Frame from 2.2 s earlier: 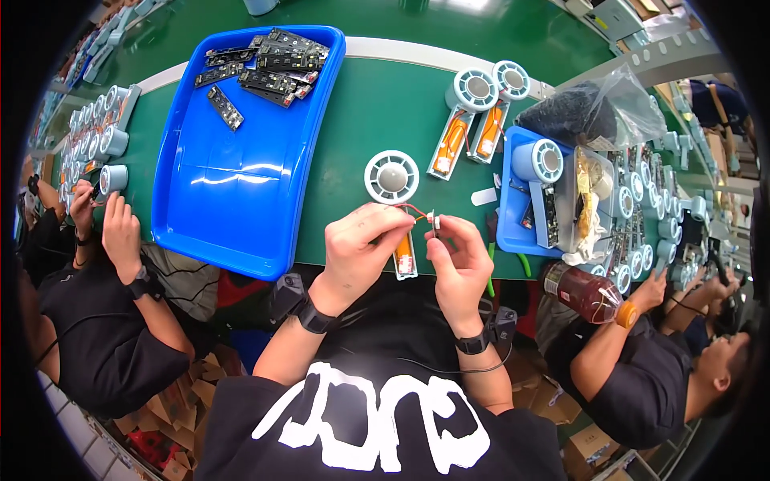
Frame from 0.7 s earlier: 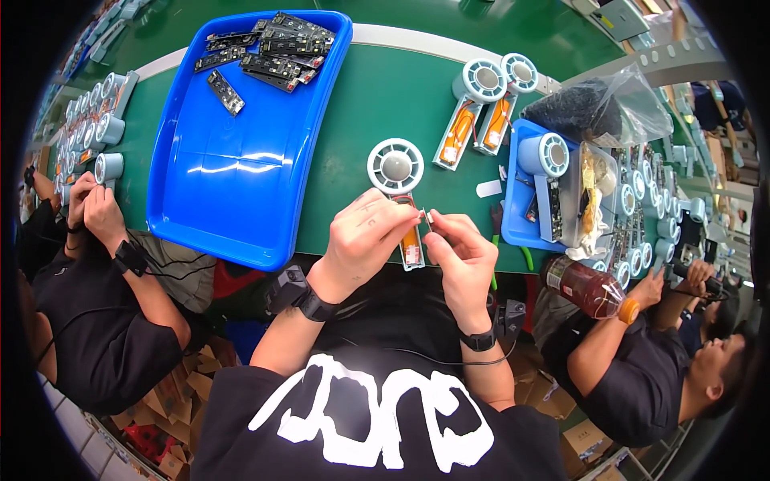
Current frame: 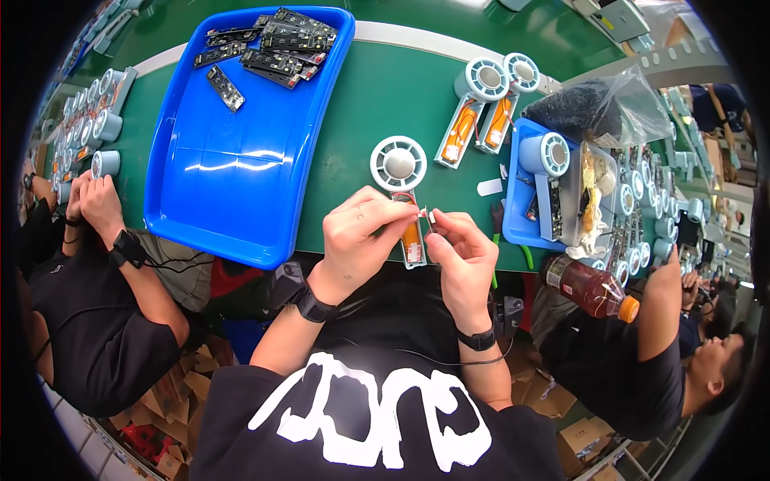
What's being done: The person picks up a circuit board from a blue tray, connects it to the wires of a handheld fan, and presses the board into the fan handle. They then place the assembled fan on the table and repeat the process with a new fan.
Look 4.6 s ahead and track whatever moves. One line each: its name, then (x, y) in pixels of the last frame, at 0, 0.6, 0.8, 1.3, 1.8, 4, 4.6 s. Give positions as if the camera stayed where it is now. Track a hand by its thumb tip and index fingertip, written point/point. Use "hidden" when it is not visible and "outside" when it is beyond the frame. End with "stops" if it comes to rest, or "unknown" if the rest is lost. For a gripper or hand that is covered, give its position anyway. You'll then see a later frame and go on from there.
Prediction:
right hand: (426, 240)/(431, 212) (421, 239)/(430, 214) (422, 239)/(429, 213) (427, 238)/(427, 210) (430, 241)/(423, 216) (438, 221)/(433, 204) (442, 219)/(439, 202)

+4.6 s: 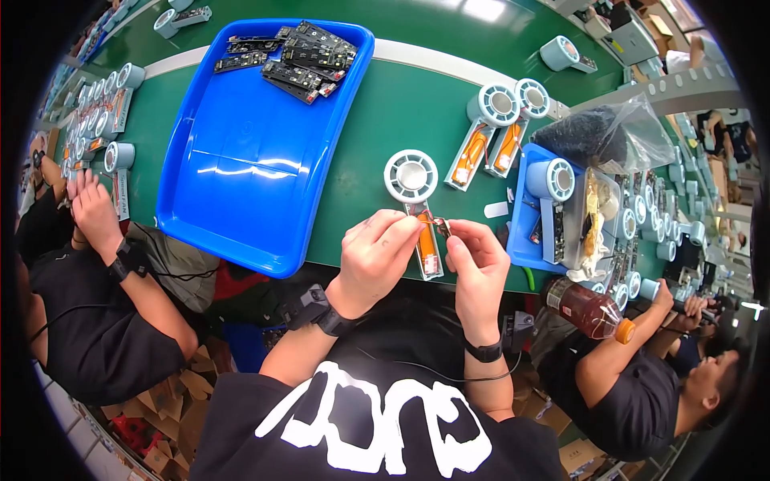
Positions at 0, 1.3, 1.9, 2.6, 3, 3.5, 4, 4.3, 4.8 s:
light blue handheld fan: (416, 204) (414, 210) (413, 207) (373, 209) outside outside stops
black circuit board: (444, 231) (445, 239) (420, 238) (393, 228) (435, 124) (486, 4) stops
light blue handheld fan: (481, 130) (481, 130) (481, 130) (481, 130) (481, 130) (481, 130) (445, 155) (435, 202) (450, 190)
black circuit board: hidden hidden hidden hidden hidden hidden (311, 87) (302, 90) (310, 211)
left hand: (417, 227)/(417, 217) (405, 230)/(412, 212) (397, 229)/(402, 216) (375, 239)/(381, 234) (362, 293)/(373, 293) (359, 313)/(370, 311) (291, 100)/(299, 78) (290, 102)/(300, 81) (315, 180)/(309, 148)
right hand: (450, 238)/(448, 221) (438, 235)/(441, 218) (415, 234)/(420, 219) (397, 231)/(413, 202) (417, 0)/(429, 10) outside/(462, 3) (445, 120)/(454, 102) (428, 163)/(436, 143) (415, 254)/(425, 218)

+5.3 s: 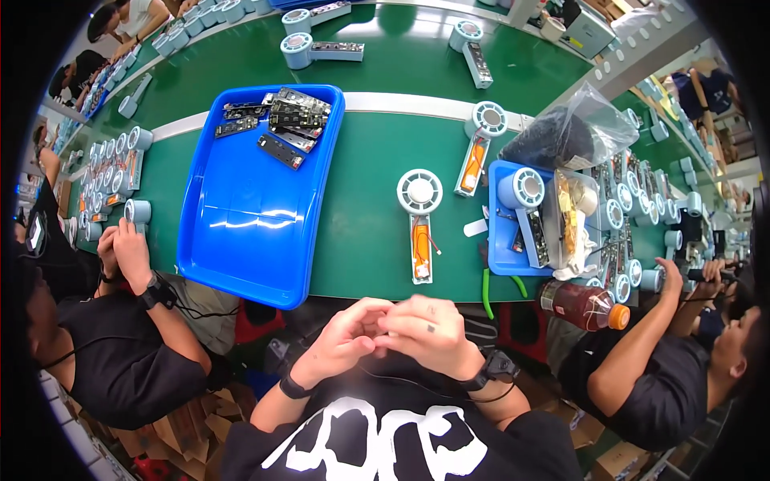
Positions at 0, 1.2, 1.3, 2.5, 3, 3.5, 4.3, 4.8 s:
black circuit board: hidden (393, 237) (396, 235) (410, 251) (415, 251) (469, 250) (453, 230) (450, 243)
left hand: (383, 333)/(393, 311) (393, 241)/(399, 217) (396, 244)/(401, 219) (409, 259)/(418, 237) (409, 258)/(416, 234) (418, 264)/(424, 236) (412, 229)/(415, 225) (425, 242)/(429, 233)
right hand: (384, 339)/(383, 322) (412, 238)/(413, 228) (412, 236)/(414, 229) (421, 246)/(428, 238) (428, 248)/(431, 233) (458, 259)/(467, 220) (453, 240)/(447, 212) (449, 261)/(450, 234)

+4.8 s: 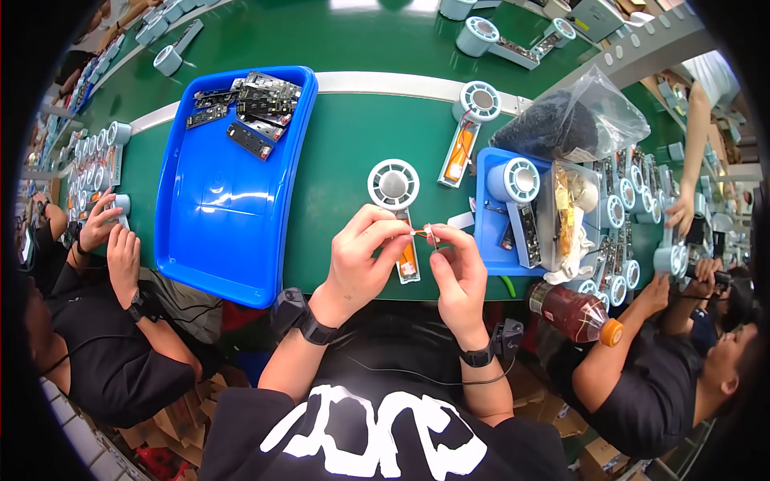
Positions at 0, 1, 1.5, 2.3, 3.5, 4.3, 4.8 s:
black circuit board: (432, 237) (432, 243) (425, 246) (440, 213) (426, 239) (423, 240) (421, 234)
right hand: (431, 256)/(432, 228) (432, 259)/(430, 234) (432, 264)/(425, 237) (444, 233)/(437, 202) (422, 258)/(426, 232) (428, 256)/(424, 229) (424, 253)/(419, 224)

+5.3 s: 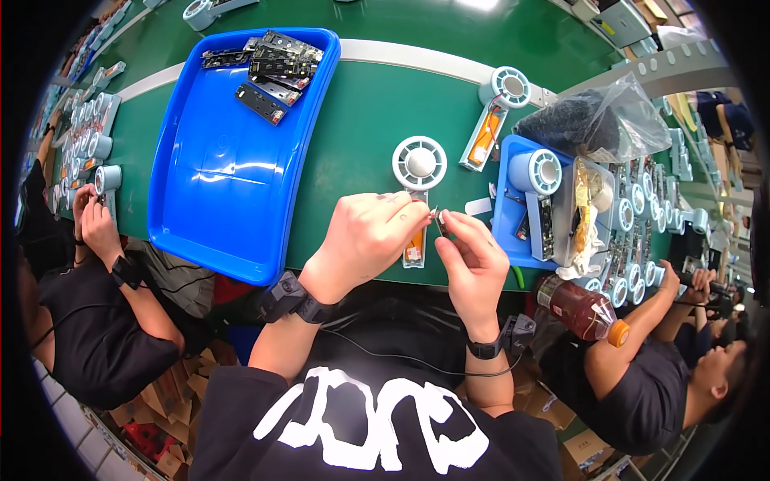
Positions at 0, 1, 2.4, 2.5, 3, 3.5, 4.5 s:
black circuit board: (440, 222) (444, 223) (446, 219) (444, 212) (440, 186) (439, 207) (445, 203)
left hand: (424, 218)/(421, 210) (428, 222)/(422, 215) (418, 220)/(430, 208) (410, 213)/(421, 197) (415, 200)/(410, 190) (411, 180)/(399, 181) (402, 215)/(406, 190)
right hand: (439, 242)/(442, 213) (441, 240)/(444, 212) (452, 234)/(443, 206) (450, 232)/(443, 202) (442, 213)/(440, 183) (432, 214)/(433, 188) (429, 206)/(440, 190)

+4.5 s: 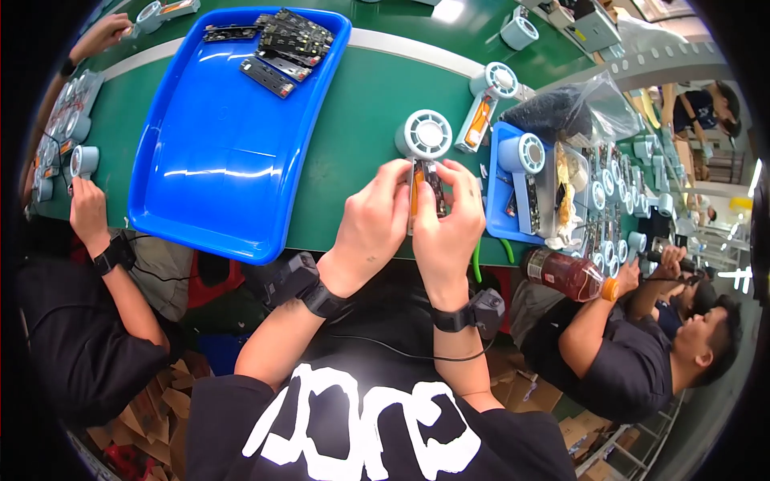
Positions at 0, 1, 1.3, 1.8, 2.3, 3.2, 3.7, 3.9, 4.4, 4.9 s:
light blue handheld fan: (423, 162) (421, 163) outside outside outside stops
black circuit board: (432, 188) (427, 179) (415, 1) (449, 2) (484, 5) stops
light blue handheld fan: (488, 102) (488, 102) (488, 102) (488, 102) (488, 102) (488, 102) (485, 104) (467, 125) (433, 193) (431, 181)
pair of light blue handheld fans: hidden (147, 76) (147, 76) (147, 76) (169, 79) (401, 21) (422, 80) stops
black circuit board: (267, 77) (267, 77) (267, 77) (267, 77) (267, 77) (267, 77) (267, 77) (276, 78) (268, 87) (359, 243)
left hand: (402, 192)/(407, 167) (386, 202)/(387, 178) (358, 281)/(361, 260) (252, 278)/(243, 251) (170, 93)/(161, 63) (382, 83)/(412, 83) (391, 135)/(432, 136) (269, 101)/(298, 73) (260, 105)/(265, 99) (354, 244)/(368, 227)
right hand: (428, 183)/(438, 168) (414, 189)/(436, 169) (385, 8)/(417, 11) outside (412, 22)/outside (415, 250)/(428, 219) (445, 147)/(449, 127) (431, 181)/(434, 162) (400, 249)/(399, 241) (406, 256)/(415, 220)

